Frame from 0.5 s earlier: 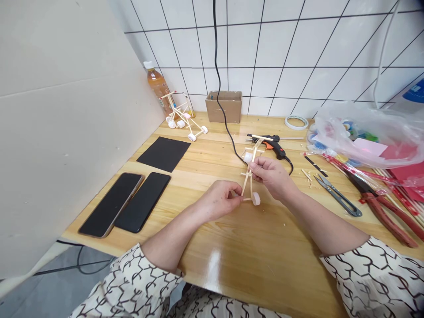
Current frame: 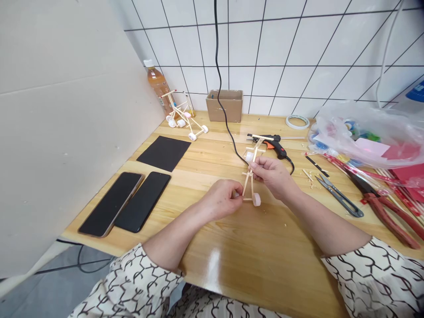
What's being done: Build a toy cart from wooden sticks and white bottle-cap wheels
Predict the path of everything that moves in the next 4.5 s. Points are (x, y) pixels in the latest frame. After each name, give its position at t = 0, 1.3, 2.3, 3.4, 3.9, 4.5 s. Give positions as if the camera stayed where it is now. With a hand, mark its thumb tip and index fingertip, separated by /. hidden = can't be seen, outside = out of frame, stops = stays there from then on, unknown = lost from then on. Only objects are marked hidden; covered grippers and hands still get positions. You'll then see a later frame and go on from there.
wooden stick cart frame with one wheel: (254, 160) (254, 161) (263, 156) (263, 158) (261, 158) (259, 160)
short wooden stick: (245, 185) (244, 185) (244, 191) (251, 170) stops
left hand: (241, 199)/(243, 202) (240, 198)/(243, 201) (235, 194)/(241, 198) (252, 172)/(252, 170) (253, 171)/(256, 169) (254, 171)/(256, 172)
right hand: (248, 164)/(254, 171) (246, 162)/(249, 172) (258, 155)/(260, 164) (261, 156)/(261, 166) (257, 157)/(258, 166) (254, 159)/(255, 167)

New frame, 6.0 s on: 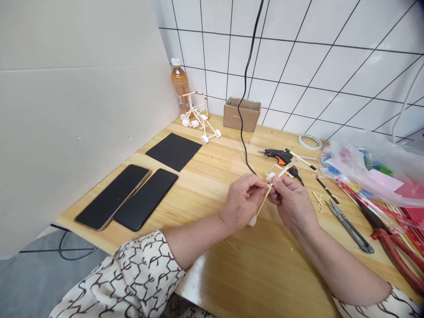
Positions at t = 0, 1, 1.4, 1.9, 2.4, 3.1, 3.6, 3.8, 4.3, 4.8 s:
wooden stick cart frame with one wheel: (276, 178) (279, 175) (281, 174) (280, 174) (280, 174) (275, 169) (270, 173) (271, 173) (278, 175) (285, 177)
short wooden stick: (267, 186) (261, 187) (263, 190) (262, 188) (263, 189) (259, 177) (259, 205) (259, 205) (260, 206) (255, 202)
left hand: (268, 188)/(269, 192) (272, 191)/(269, 187) (272, 192)/(269, 192) (271, 191)/(269, 189) (272, 193)/(272, 189) (260, 180)/(263, 177) (254, 196)/(259, 191) (250, 204)/(260, 203) (257, 209)/(258, 206) (252, 200)/(256, 202)
right hand: (273, 176)/(270, 184) (272, 174)/(267, 183) (273, 176)/(268, 186) (271, 175)/(269, 188) (270, 176)/(270, 190) (267, 168)/(265, 179) (265, 170)/(263, 179) (266, 172)/(264, 180) (275, 173)/(272, 180) (285, 170)/(282, 175)

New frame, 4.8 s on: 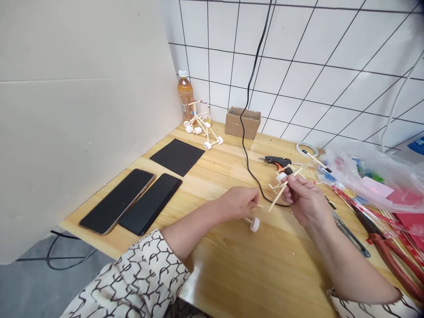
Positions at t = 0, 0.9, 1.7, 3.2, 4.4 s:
wooden stick cart frame with one wheel: (286, 183) (273, 185) (270, 189) (281, 194) (281, 194)
stick axle with two white cap wheels: (248, 221) (238, 228) (240, 221) (307, 233) (311, 238)
short wooden stick: (258, 207) (248, 214) (241, 202) (248, 192) (247, 193)
left hand: (254, 205)/(258, 206) (251, 226)/(243, 225) (246, 221)/(240, 212) (253, 194)/(251, 198) (248, 195)/(249, 199)
right hand: (286, 176)/(283, 181) (270, 183)/(267, 188) (264, 190)/(263, 194) (301, 231)/(305, 236) (299, 198)/(300, 199)

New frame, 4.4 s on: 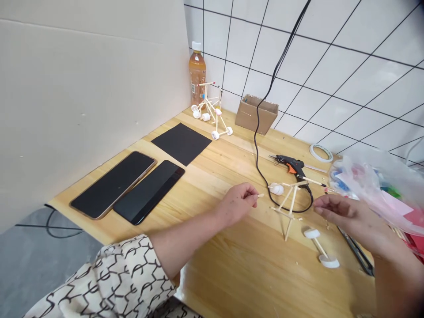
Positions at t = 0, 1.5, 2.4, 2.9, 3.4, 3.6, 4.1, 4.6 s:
wooden stick cart frame with one wheel: (292, 200) (292, 200) (320, 207) (315, 202) (273, 215) stops
black and orange hot glue gun: (291, 164) (306, 157) (333, 148) (345, 147) (371, 174) (390, 196) (365, 224) (351, 226)
short wooden stick: (259, 196) (259, 193) (313, 209) (309, 203) (288, 206) (279, 208) (272, 189) (274, 188)
left hand: (257, 197)/(257, 201) (259, 195)/(258, 198) (315, 222)/(303, 219) (302, 210)/(297, 216) (265, 224)/(266, 222) (281, 213)/(277, 211) (274, 191)/(270, 196) (274, 192)/(269, 196)
right hand: (312, 207)/(311, 208) (303, 170)/(304, 174) (324, 159)/(327, 162) (327, 157)/(334, 158) (341, 185)/(346, 181) (362, 204)/(350, 203) (341, 240)/(330, 230) (333, 239)/(328, 236)

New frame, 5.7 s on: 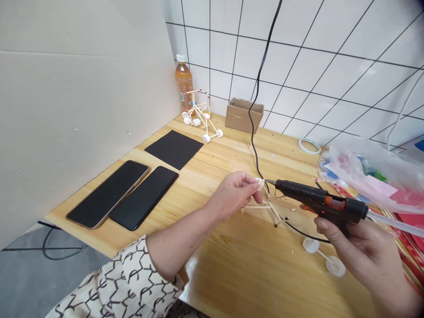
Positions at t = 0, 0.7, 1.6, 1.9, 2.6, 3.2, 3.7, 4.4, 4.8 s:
right hand: (317, 222)/(318, 225) (317, 225)/(314, 223) (320, 223)/(320, 226) (320, 224)/(317, 223) (319, 225)/(319, 227) (319, 224)/(324, 233) (318, 225)/(321, 230) (317, 224)/(318, 227) (320, 223)/(317, 219)

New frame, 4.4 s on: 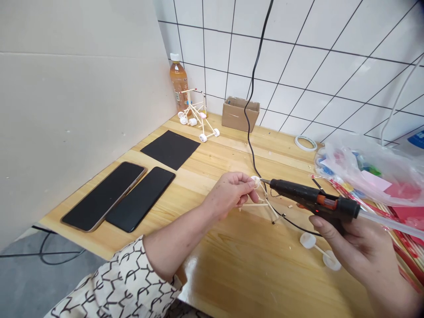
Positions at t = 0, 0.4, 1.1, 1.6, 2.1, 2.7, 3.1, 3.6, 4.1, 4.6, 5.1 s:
black and orange hot glue gun: (318, 201) (317, 201) (315, 170) (286, 155) (284, 188) (276, 195) (275, 197) (274, 197) (275, 197) (279, 196) (279, 196)
short wooden stick: (257, 180) (258, 181) (256, 182) (246, 193) (237, 201) stops
left hand: (258, 184)/(255, 190) (258, 184)/(255, 189) (258, 184)/(255, 187) (244, 193)/(243, 195) (233, 202)/(235, 206) (226, 203)/(230, 208) stops
right hand: (313, 220)/(314, 223) (316, 219)/(313, 215) (314, 180)/(315, 187) (284, 163)/(290, 165) (293, 203)/(282, 187) (282, 209)/(280, 200) (284, 212)/(284, 206) (282, 213)/(284, 207) (282, 212)/(284, 208) (286, 212)/(288, 205) (285, 213)/(286, 203)

